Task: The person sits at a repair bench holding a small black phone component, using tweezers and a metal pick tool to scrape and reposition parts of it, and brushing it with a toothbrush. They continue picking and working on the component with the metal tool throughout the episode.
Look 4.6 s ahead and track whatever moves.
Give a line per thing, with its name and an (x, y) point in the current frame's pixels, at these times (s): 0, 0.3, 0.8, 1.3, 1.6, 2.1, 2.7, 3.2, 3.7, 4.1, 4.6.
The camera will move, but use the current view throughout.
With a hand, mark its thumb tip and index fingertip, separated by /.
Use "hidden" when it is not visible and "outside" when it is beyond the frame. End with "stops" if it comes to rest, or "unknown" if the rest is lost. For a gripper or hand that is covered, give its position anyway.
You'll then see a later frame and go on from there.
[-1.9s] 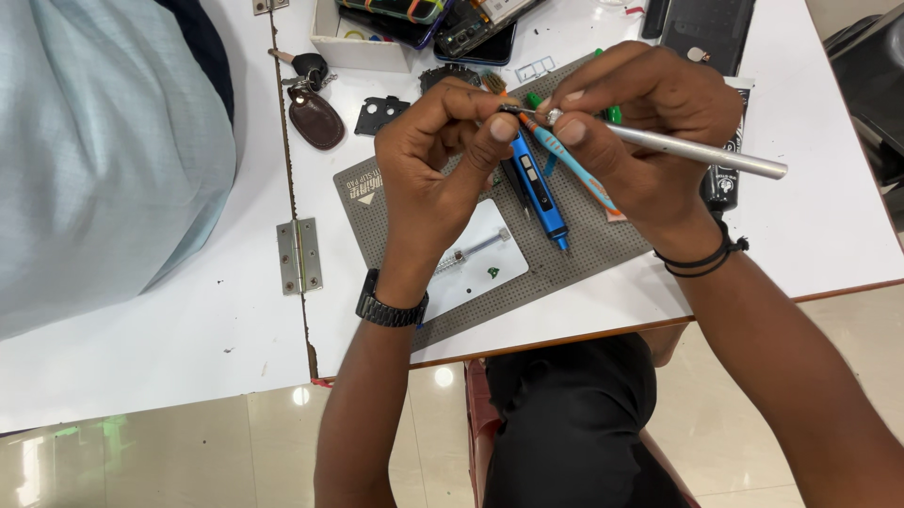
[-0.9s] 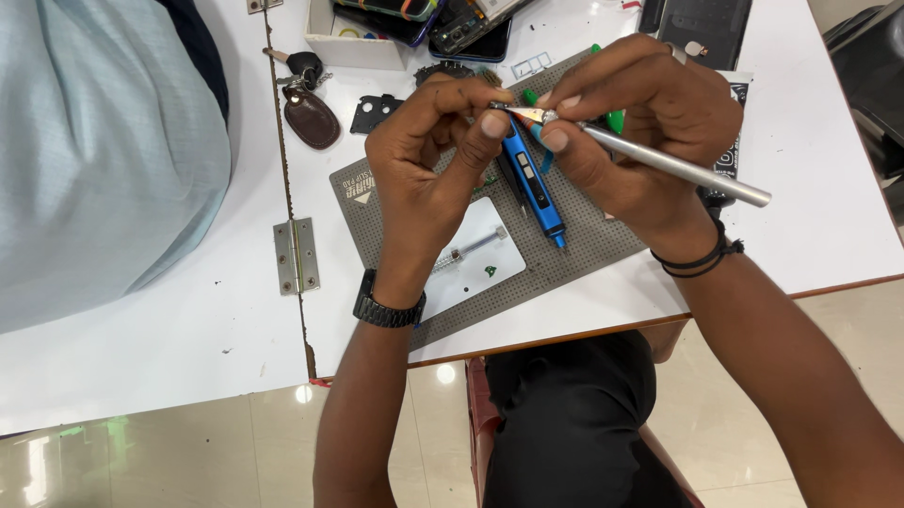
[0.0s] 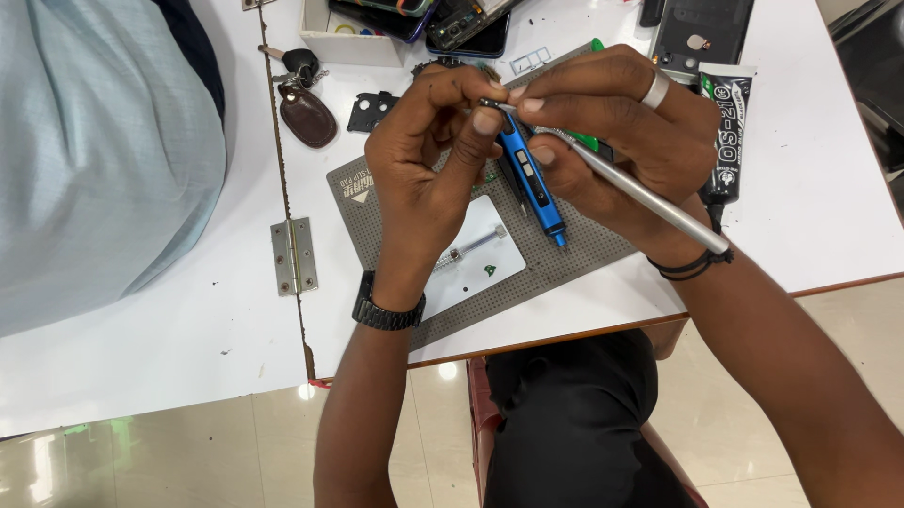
small black phone component: (489, 103) (493, 106) (496, 101) (495, 102) (493, 100) (491, 102) (493, 102) (489, 108) (493, 110) (500, 115) (506, 112)
silver metal craft knife: (616, 176) (605, 183) (604, 180) (601, 185) (597, 187) (621, 171) (630, 162) (610, 183) (622, 179) (592, 195) (649, 169)
left hand: (494, 116)/(493, 99) (500, 118)/(500, 106) (502, 116)/(503, 101) (502, 116)/(502, 105) (501, 117)/(503, 106) (499, 111)/(499, 94) (498, 112)/(494, 95) (495, 121)/(488, 106) (499, 120)/(488, 100) (498, 127)/(499, 123) (504, 129)/(505, 119)
right hand: (526, 144)/(534, 112) (513, 151)/(525, 116) (521, 145)/(534, 114) (522, 145)/(533, 117) (514, 142)/(528, 117) (519, 135)/(527, 109) (525, 130)/(532, 103) (524, 149)/(536, 116) (522, 143)/(533, 115) (505, 143)/(522, 126) (561, 139)/(576, 105)

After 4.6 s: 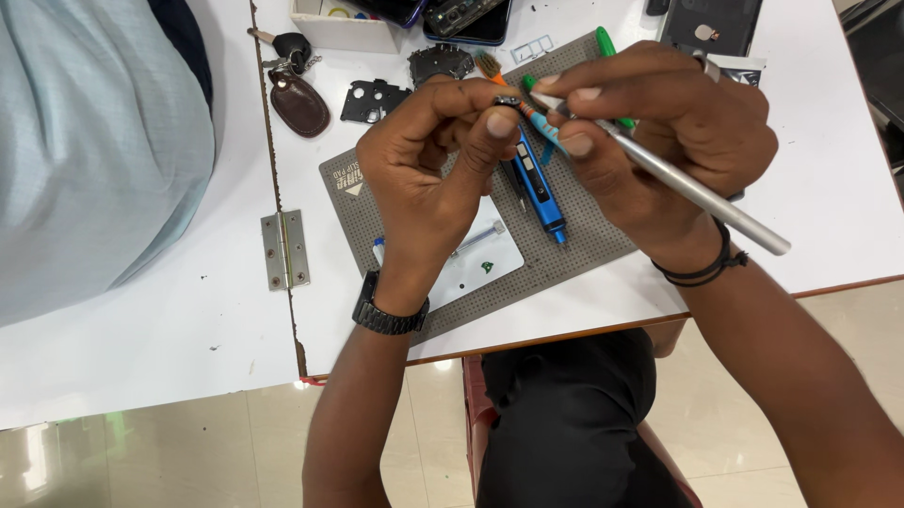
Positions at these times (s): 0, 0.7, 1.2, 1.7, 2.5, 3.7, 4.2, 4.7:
silver metal craft knife: (655, 165) (642, 170) (627, 180) (581, 202) (636, 188) (707, 95) (667, 126) (659, 130)
left hand: (503, 120)/(504, 110) (502, 117)/(498, 106) (503, 118)/(495, 103) (490, 114)/(489, 107) (498, 125)/(491, 107) (490, 117)/(485, 98) stops
right hand: (563, 132)/(580, 96) (546, 137)/(561, 107) (524, 143)/(549, 114) (516, 146)/(517, 133) (523, 152)/(548, 121) (635, 71)/(612, 74) (575, 110)/(574, 83) (561, 116)/(565, 101)

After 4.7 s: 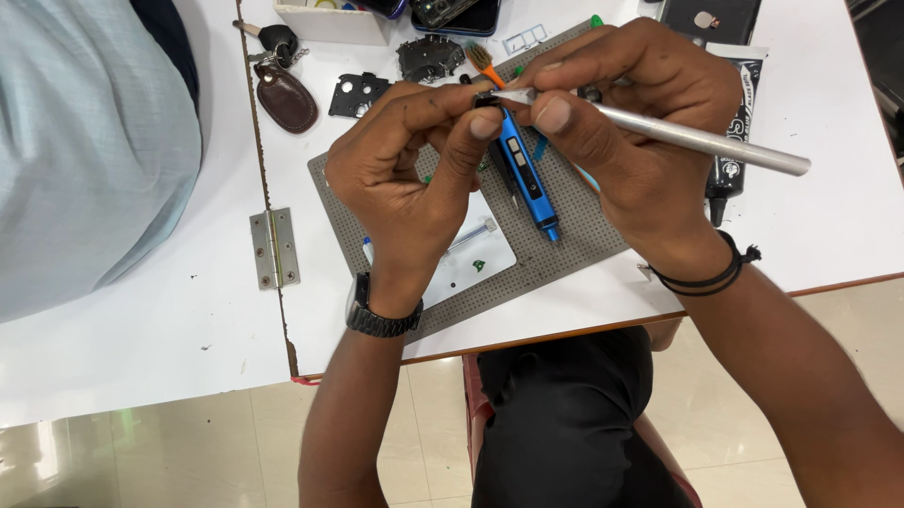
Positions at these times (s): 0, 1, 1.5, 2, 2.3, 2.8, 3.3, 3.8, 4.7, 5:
small black phone component: (486, 100) (471, 115) (498, 124) (491, 117) (493, 116) (481, 115) (499, 123) (503, 109) (501, 114) (493, 115)
silver metal craft knife: (651, 127) (612, 187) (610, 216) (682, 149) (664, 160) (635, 182) (645, 183) (659, 167) (669, 130) (654, 142)
left hand: (485, 122)/(475, 95) (468, 125)/(475, 119) (488, 136)/(490, 139) (481, 133)/(486, 128) (482, 134)/(490, 128) (474, 128)/(479, 128) (489, 135)/(495, 133) (500, 129)/(501, 109) (497, 133)/(493, 113) (491, 131)/(494, 115)
right hand: (549, 112)/(554, 96) (501, 168)/(534, 134) (503, 162)/(522, 152) (578, 131)/(592, 96) (552, 135)/(568, 103) (508, 158)/(538, 125) (535, 173)/(572, 127) (535, 163)/(558, 115) (537, 119)/(561, 95) (517, 122)/(548, 96)

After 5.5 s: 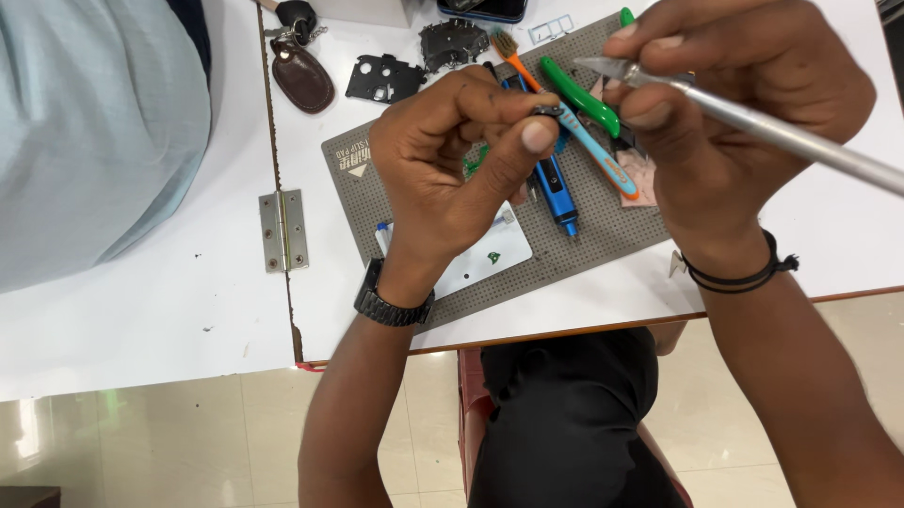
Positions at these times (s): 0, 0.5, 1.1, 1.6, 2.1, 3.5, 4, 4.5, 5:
small black phone component: (545, 110) (532, 77) (544, 63) (536, 63) (495, 37) (497, 39) (486, 46) (473, 42) (467, 37)
silver metal craft knife: (749, 121) (664, 135) (616, 126) (678, 84) (623, 96) (626, 142) (593, 150) (547, 156) (544, 143)
left hand: (535, 131)/(536, 114) (523, 102)/(522, 89) (528, 86)/(532, 75) (529, 83)/(533, 71) (480, 56)/(495, 40) (488, 74)/(506, 51) (479, 75)/(502, 63) (465, 67)/(485, 57) (462, 59)/(474, 43)
right hand: (635, 108)/(663, 51) (576, 105)/(591, 71) (550, 65)/(562, 49) (614, 57)/(584, 65) (627, 56)/(570, 77) (566, 125)/(583, 81) (528, 124)/(555, 91) (512, 100)/(505, 91) (504, 96)/(512, 84)

